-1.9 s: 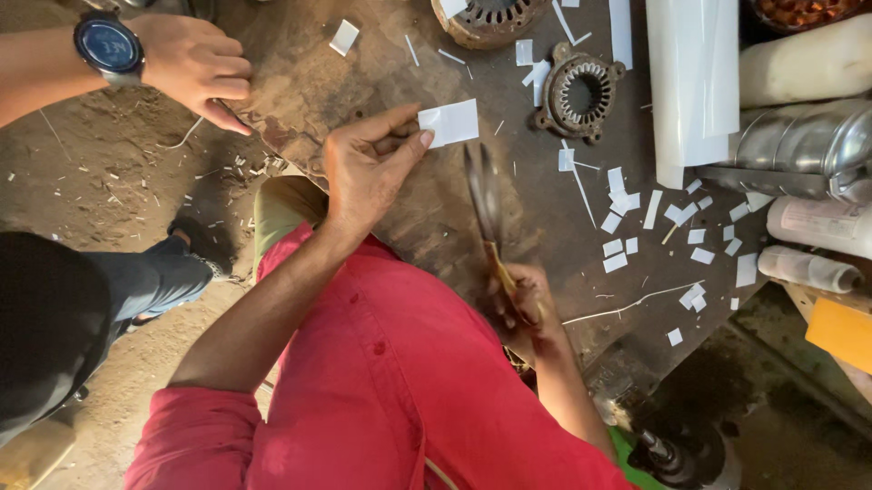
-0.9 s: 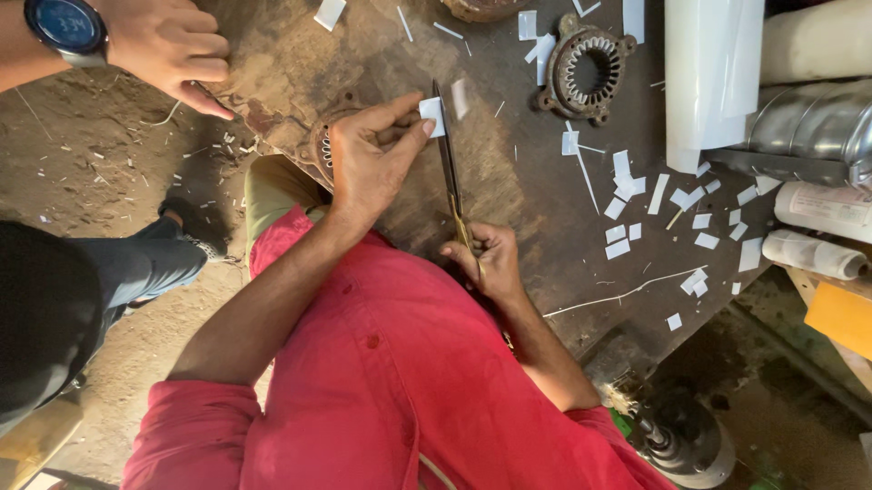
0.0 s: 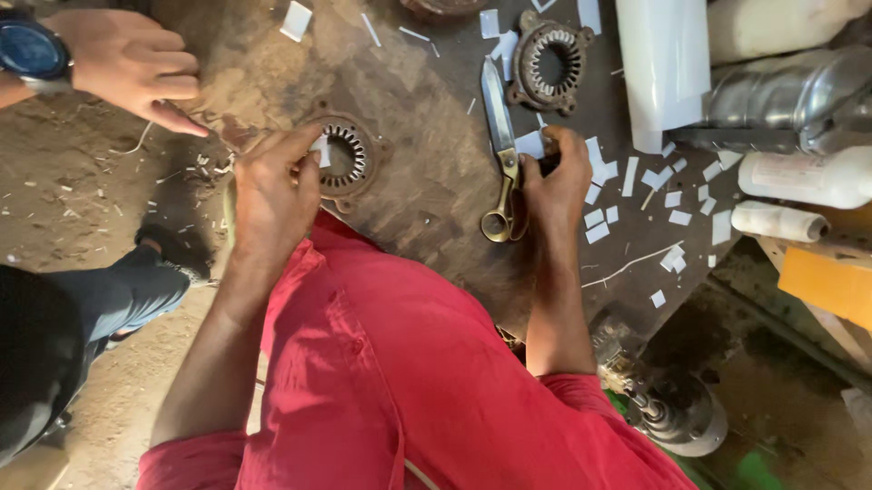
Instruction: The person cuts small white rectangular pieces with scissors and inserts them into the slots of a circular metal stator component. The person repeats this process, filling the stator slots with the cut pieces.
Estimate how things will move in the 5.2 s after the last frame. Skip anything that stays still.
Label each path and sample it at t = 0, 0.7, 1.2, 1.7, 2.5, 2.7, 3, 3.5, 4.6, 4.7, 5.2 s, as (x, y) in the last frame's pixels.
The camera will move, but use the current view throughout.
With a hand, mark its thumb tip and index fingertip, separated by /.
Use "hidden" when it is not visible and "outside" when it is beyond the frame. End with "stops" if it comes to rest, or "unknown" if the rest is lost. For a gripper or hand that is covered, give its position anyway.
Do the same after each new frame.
large brass-handled scissors: (507, 158) (507, 158) (507, 159) (471, 208) (432, 196) (435, 197) (489, 165) (473, 139) (483, 137) stops
round slotted metal stator: (341, 155) (341, 155) (341, 155) (341, 155) (341, 155) (341, 155) (341, 155) (318, 163) (262, 106) (261, 105) (341, 114)
white rectangular insulation piece: (320, 148) (421, 187) (418, 163) (401, 114) (396, 116) (378, 127) (324, 159) (312, 111) (246, 47) (236, 42) (296, 72)
small white insulation piece: hidden (328, 158) (328, 158) (328, 158) (328, 158) (328, 158) (328, 158) (328, 158) (395, 154) (401, 158) (414, 149)
small white insulation piece: (531, 144) (426, 184) (429, 161) (413, 110) (402, 113) hidden hidden hidden hidden hidden hidden
left hand: (309, 155)/(316, 124) (407, 191)/(410, 148) (404, 171)/(402, 139) (391, 127)/(383, 89) (388, 127)/(380, 95) (372, 132)/(366, 98) (309, 165)/(314, 135) (356, 188)/(310, 119) (276, 99)/(246, 46) (278, 90)/(249, 46) (320, 117)/(295, 77)
right hand: (526, 154)/(545, 134) (436, 178)/(443, 136) (506, 223)/(517, 191) (489, 255)/(469, 251) (420, 248)/(441, 253) (428, 241)/(438, 249) (472, 208)/(488, 195) (459, 194)/(476, 161) (411, 176)/(405, 161) (418, 178)/(415, 161) (423, 163)/(423, 154)

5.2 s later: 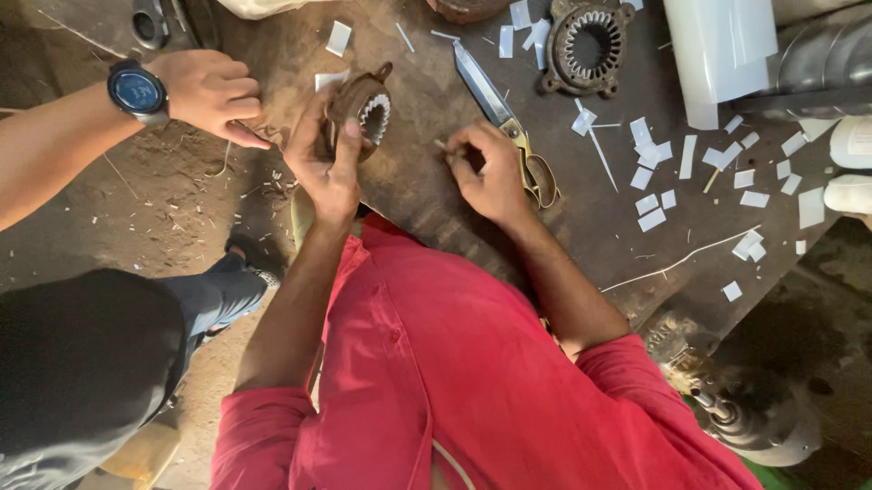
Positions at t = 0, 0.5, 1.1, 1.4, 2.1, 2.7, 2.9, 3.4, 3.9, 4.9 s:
round slotted metal stator: (360, 116) (362, 147) (356, 153) (352, 152) (340, 154) (351, 150) (357, 152) (372, 174) (364, 167) (329, 145)
white rectangular insulation piece: (331, 82) (342, 114) (330, 124) (329, 123) (330, 127) (335, 123) (352, 124) (334, 141) (331, 135) (329, 92)
small white insulation piece: (441, 144) (403, 169) (390, 174) (389, 168) hidden hidden hidden hidden hidden hidden
left hand: (353, 121)/(331, 86) (346, 161)/(345, 124) (342, 167)/(334, 131) (343, 165)/(334, 131) (347, 168)/(338, 134) (354, 168)/(340, 131) (375, 179)/(351, 131) (403, 208)/(323, 148) (396, 204)/(324, 139) (343, 133)/(332, 100)
right hand: (456, 158)/(456, 149) (413, 184)/(416, 170) (398, 177)/(407, 173) (394, 170)/(403, 171) (397, 179)/(394, 165) (397, 180)/(395, 158) (408, 185)/(413, 156) (421, 215)/(433, 172) (420, 201)/(426, 165) (460, 184)/(454, 172)

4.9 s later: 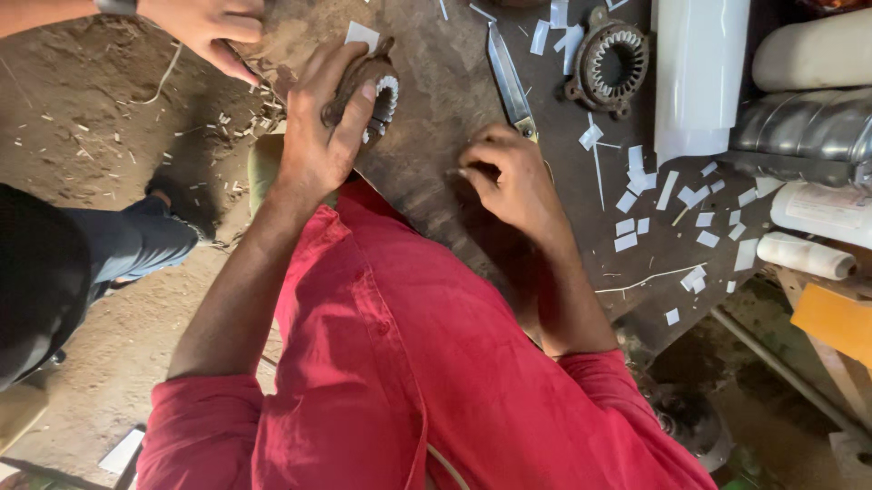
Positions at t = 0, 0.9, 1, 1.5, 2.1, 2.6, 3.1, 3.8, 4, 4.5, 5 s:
round slotted metal stator: (369, 98) (370, 98) (368, 99) (363, 95) (361, 98) (368, 97) (376, 105) (384, 105) (393, 108) (409, 111) (401, 103)
white rectangular insulation piece: (362, 37) (356, 41) (353, 42) (347, 45) (352, 49) (356, 52) (361, 52) (367, 51) (372, 53) (394, 50) (391, 33)
small white insulation piece: hidden hidden hidden hidden hidden hidden (639, 155) (639, 155) (639, 155) (639, 155) (645, 175)
left hand: (368, 88)/(361, 46) (364, 98)/(356, 55) (361, 97)/(353, 54) (358, 97)/(347, 55) (357, 101)/(346, 58) (365, 112)/(352, 61) (376, 115)/(357, 66) (383, 115)/(361, 65) (395, 118)/(370, 70) (412, 115)/(383, 64) (402, 92)/(387, 41)
right hand: (467, 173)/(465, 159) (407, 129)/(413, 130) (409, 129)/(416, 134) (397, 127)/(404, 128) (401, 130)/(406, 117) (414, 135)/(426, 114) (409, 156)/(415, 131) (404, 166)/(414, 114) (443, 155)/(450, 123) (655, 189)/(668, 181) (641, 169)/(664, 156)

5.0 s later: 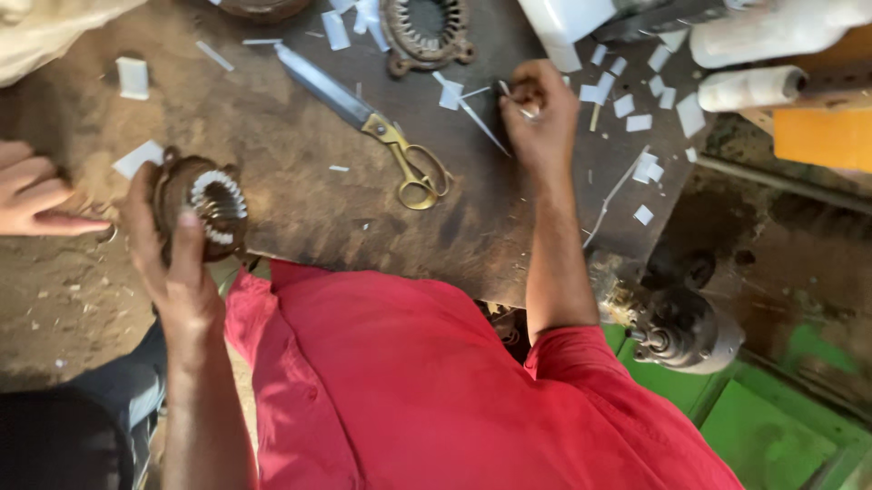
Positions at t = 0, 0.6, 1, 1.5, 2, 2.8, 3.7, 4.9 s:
round slotted metal stator: (203, 210) (203, 215) (206, 208) (209, 216) (209, 212) (226, 215) (272, 225) (265, 231)
white rectangular insulation piece: (138, 159) (130, 159) (104, 175) (139, 191) (146, 188) (173, 194) (219, 189) (204, 192)
small white insulation piece: (515, 99) (300, 198) (258, 215) (254, 209) hidden hidden hidden hidden
left hand: (187, 207)/(149, 161) (161, 194)/(139, 155) (161, 220)/(111, 175) (171, 231)/(152, 192) (194, 233)/(163, 196) (217, 238)/(184, 201) (295, 270)/(207, 205) (282, 266)/(187, 203)
right hand: (507, 97)/(518, 73) (313, 211)/(306, 195) (267, 220)/(270, 211) (258, 207)/(265, 202) (260, 212)/(263, 210) (269, 215)/(258, 181) (293, 226)/(285, 181) (293, 219)/(294, 178)

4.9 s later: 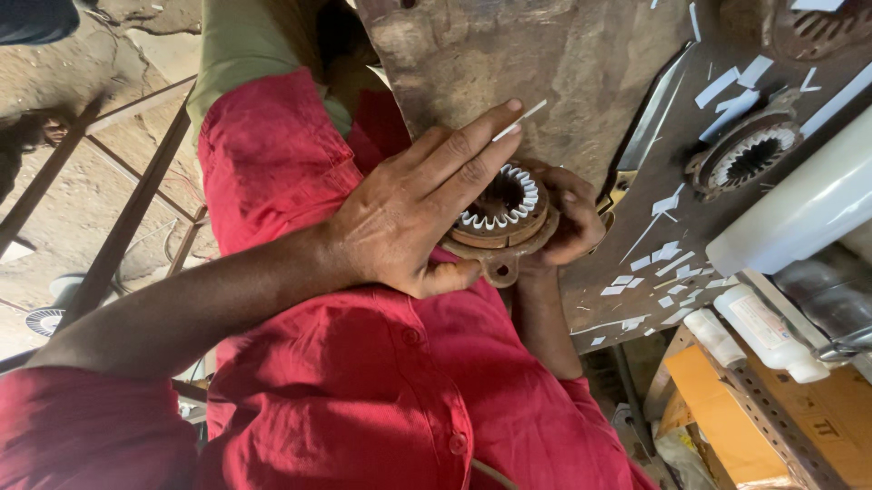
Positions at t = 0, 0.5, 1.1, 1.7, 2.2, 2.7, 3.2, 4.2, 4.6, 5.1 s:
round slotted metal stator: (497, 208) (500, 211) (518, 191) (594, 242) (595, 245) (599, 234) (593, 227) (593, 261) (602, 204) (626, 202)
white rectangular insulation piece: (519, 120) (523, 121) (541, 107) hidden hidden hidden (616, 155) (619, 189) (597, 135) (582, 159)
left hand: (482, 266)/(507, 123) (473, 271)/(510, 124) (490, 245)/(524, 123) (580, 213)/(569, 159) (579, 220)/(586, 153) (585, 210)/(587, 144) (578, 213)/(587, 122) (578, 241)/(594, 156) (581, 226)/(577, 109) (558, 163)/(573, 149)
right hand: (512, 206)/(572, 194) (501, 206)/(573, 193) (503, 197)/(582, 165) (518, 211)/(541, 205) (520, 208)/(544, 201) (505, 213)/(533, 192) (524, 185)/(556, 186) (535, 181)/(573, 176) (496, 244)/(560, 203) (597, 226)/(594, 191)

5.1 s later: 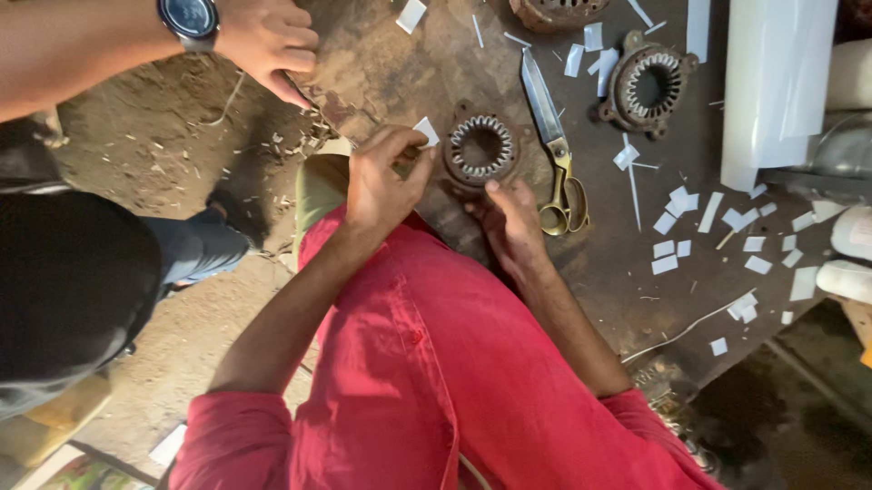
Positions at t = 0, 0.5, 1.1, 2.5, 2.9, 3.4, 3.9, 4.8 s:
large brass-handled scissors: (559, 151) (559, 151) (559, 151) (546, 154) (551, 153) (568, 177) (509, 244) (489, 252)
round slotted metal stator: (480, 147) (482, 152) (431, 111) stops
white rectangular insulation piece: (425, 132) (416, 105) hidden (416, 154) (417, 158) (391, 162) (401, 165) (412, 171)
left hand: (425, 146)/(423, 133) (450, 166)/(453, 150) (396, 144)/(402, 130) (408, 157)/(414, 140) (409, 164)/(415, 148) (396, 170)/(400, 152) (386, 164)/(405, 140) (413, 185)/(410, 169)
right hand: (493, 180)/(485, 167) (488, 189)/(488, 182) (440, 146)/(430, 142) (528, 223)/(549, 192) (546, 221)/(559, 192) (560, 218)/(562, 222) (576, 283)/(516, 285) (526, 290)/(500, 293)

